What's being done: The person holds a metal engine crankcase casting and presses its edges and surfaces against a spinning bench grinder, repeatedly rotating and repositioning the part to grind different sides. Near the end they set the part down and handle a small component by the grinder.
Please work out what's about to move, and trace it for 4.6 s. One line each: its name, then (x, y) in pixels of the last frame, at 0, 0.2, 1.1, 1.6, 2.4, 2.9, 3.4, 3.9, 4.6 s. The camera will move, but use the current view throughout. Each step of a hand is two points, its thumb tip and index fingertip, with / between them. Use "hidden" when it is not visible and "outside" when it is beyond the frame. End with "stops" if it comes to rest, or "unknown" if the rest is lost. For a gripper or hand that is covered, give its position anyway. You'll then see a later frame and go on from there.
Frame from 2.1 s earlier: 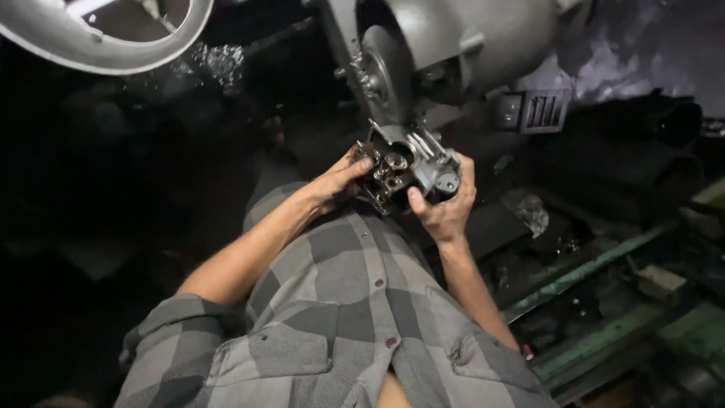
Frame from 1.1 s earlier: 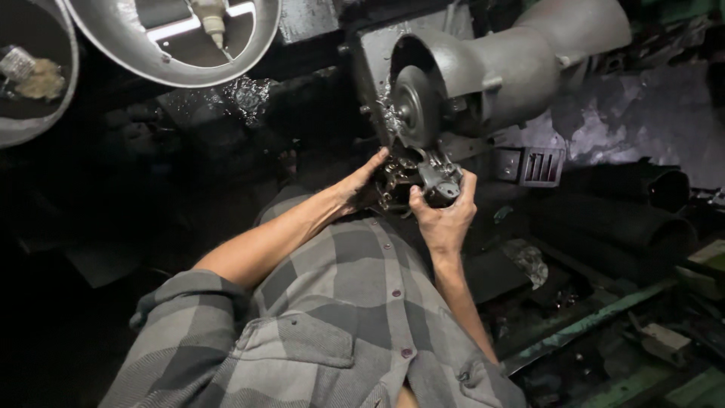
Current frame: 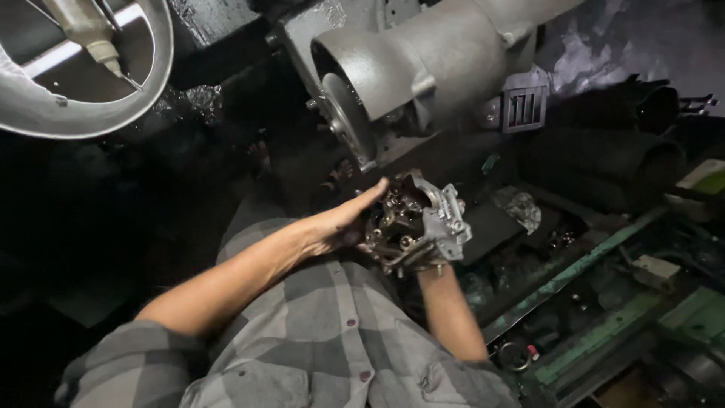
silver metal engine casting: (416, 222) (410, 218) (362, 179) (404, 186) (374, 173) (394, 220) (369, 187) (372, 188) (382, 186)
left hand: (377, 187)/(397, 205) (366, 231)/(364, 187) (347, 185)/(353, 157) (388, 225)/(387, 150) (384, 180)/(374, 156) (376, 251)/(386, 175) (361, 208)/(347, 157) (351, 184)/(353, 157) (366, 190)/(361, 156)
right hand: (390, 202)/(400, 179) (403, 202)/(406, 166) (387, 157)/(392, 121) (450, 176)/(433, 147) (414, 141)/(366, 126) (425, 177)/(388, 166) (365, 230)/(395, 183) (372, 209)/(403, 166) (383, 205)/(416, 161)

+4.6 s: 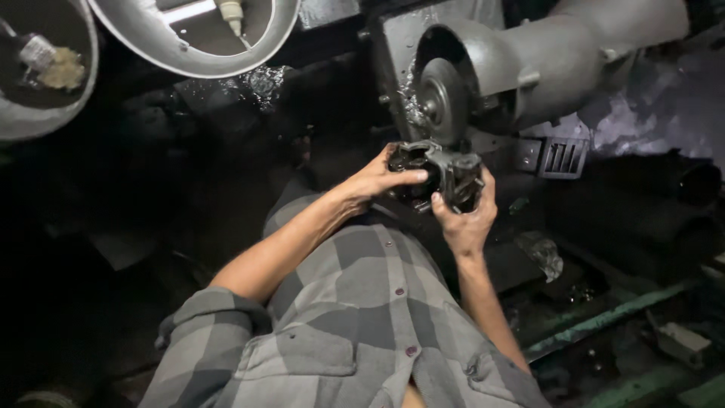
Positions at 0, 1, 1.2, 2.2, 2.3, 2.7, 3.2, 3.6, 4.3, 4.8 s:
silver metal engine casting: (437, 177) (447, 173) (446, 176) (428, 180) (422, 175) (419, 176) (446, 194) (424, 205) (406, 168) (421, 167)
left hand: (424, 176)/(421, 149) (433, 188)/(425, 137) (431, 193)/(422, 135) (402, 160)/(414, 152) (394, 150)/(411, 145) (392, 151)/(406, 143) (421, 192)/(430, 157) (394, 205)/(425, 166) (396, 167)/(397, 135) (404, 155)/(417, 131)
right hand: (435, 194)/(473, 160) (440, 199)/(485, 172) (436, 203)/(482, 178) (432, 205)/(460, 176) (421, 198)/(448, 172) (416, 196)/(443, 173) (447, 225)/(482, 195) (423, 250)/(460, 194) (409, 172)/(435, 153) (420, 168)/(455, 146)

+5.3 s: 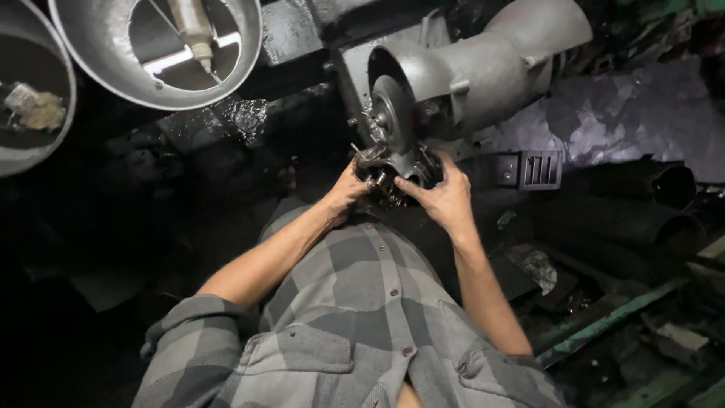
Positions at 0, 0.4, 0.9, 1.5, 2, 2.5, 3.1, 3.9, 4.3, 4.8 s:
silver metal engine casting: (397, 175) (378, 178) (388, 205) (406, 186) (407, 182) (405, 182) (371, 201) (410, 192) (411, 189) (406, 181)
left hand: (386, 178)/(388, 145) (374, 191)/(365, 146) (362, 190)/(372, 177) (390, 164)/(405, 178) (400, 166)/(414, 173) (390, 171)/(404, 172) (362, 203)/(368, 176) (396, 173)/(416, 184) (402, 166)/(422, 177) (396, 164)/(412, 167)
right hand: (395, 179)/(424, 148) (379, 188)/(402, 155) (387, 216)/(418, 185) (402, 174)/(430, 149) (403, 181)/(437, 148) (396, 186)/(432, 150) (366, 230)/(406, 183) (390, 201)/(436, 167) (392, 196)/(435, 165) (391, 184)/(432, 151)

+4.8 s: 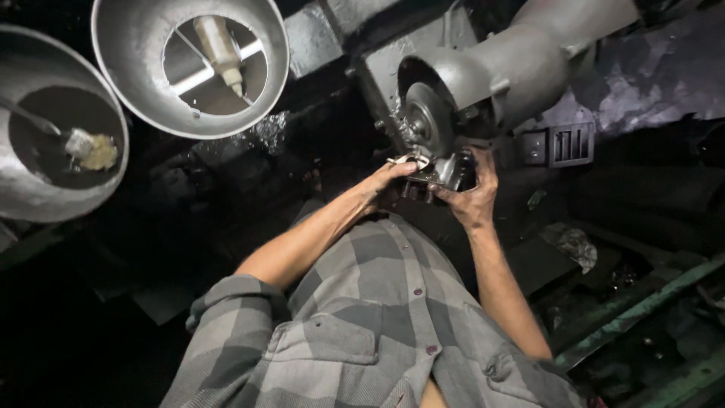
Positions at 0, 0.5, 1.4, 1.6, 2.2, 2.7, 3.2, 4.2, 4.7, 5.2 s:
silver metal engine casting: (435, 176) (437, 218) (433, 190) (433, 195) (442, 204) (440, 186) (440, 207) (438, 200) (449, 195) (467, 227)
left hand: (423, 160)/(439, 160) (406, 219)/(418, 184) (421, 166)/(446, 172) (420, 175)/(447, 179) (430, 190)/(446, 191) (423, 176)/(437, 172) (424, 212)/(433, 185) (422, 200)/(434, 190) (443, 198)/(452, 188) (439, 238)/(462, 208)
right hand: (420, 181)/(458, 143) (432, 248)/(474, 203) (410, 203)/(460, 176) (410, 209)/(460, 182) (425, 221)/(471, 198) (424, 206)/(462, 180) (422, 230)/(470, 206) (417, 220)/(466, 195) (432, 215)/(479, 195) (565, 236)/(548, 202)

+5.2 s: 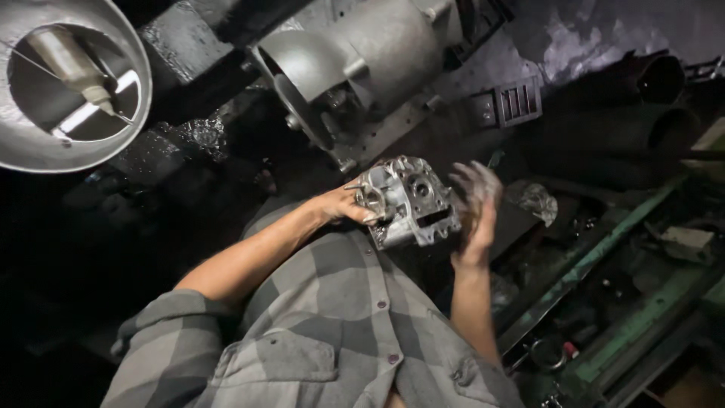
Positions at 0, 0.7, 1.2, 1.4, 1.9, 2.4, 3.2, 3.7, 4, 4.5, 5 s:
silver metal engine casting: (406, 204) (382, 200) (363, 176) (368, 173) (426, 196) (420, 209) (364, 197) (361, 185) (373, 181) (374, 169) (378, 171)
left hand: (378, 220)/(401, 184) (340, 210)/(344, 178) (341, 176)/(336, 150) (352, 167)/(348, 141) (386, 240)/(385, 166) (389, 258)/(397, 169) (356, 207)/(348, 171) (347, 170)/(352, 162) (357, 168)/(362, 165) (355, 153)/(370, 165) (359, 157)/(369, 152)
right hand: (487, 198)/(475, 166) (420, 197)/(397, 166) (400, 170)/(382, 165) (404, 162)/(388, 159) (454, 201)/(432, 179) (447, 211)/(426, 179) (395, 169)/(359, 175) (389, 141)/(359, 154) (389, 130)/(368, 144) (383, 118)/(361, 149) (400, 118)/(368, 142)

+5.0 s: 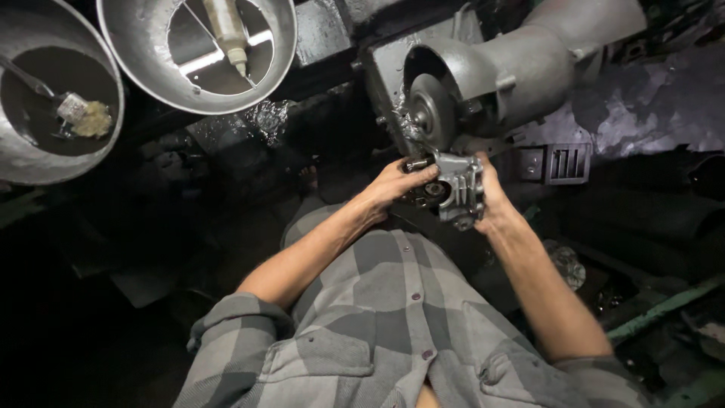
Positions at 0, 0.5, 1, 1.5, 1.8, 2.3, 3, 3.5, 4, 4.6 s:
silver metal engine casting: (444, 188) (453, 218) (444, 212) (434, 195) (447, 210) (445, 186) (437, 179) (427, 215) (428, 224) (449, 225)
left hand: (436, 169)/(440, 168) (431, 252)/(449, 184) (440, 223)/(431, 181) (432, 192)/(425, 167) (432, 243)/(439, 177) (437, 196)/(427, 163) (432, 173)/(425, 169) (404, 256)/(417, 177) (413, 228)/(420, 194) (415, 227)/(431, 194)
right hand: (478, 145)/(439, 160) (488, 215)/(483, 180) (484, 230)/(454, 191) (461, 191)/(433, 178) (472, 244)/(469, 176) (476, 181)/(451, 153) (458, 150)/(434, 154) (441, 264)/(461, 197) (413, 268)/(455, 214) (492, 253)/(464, 227)

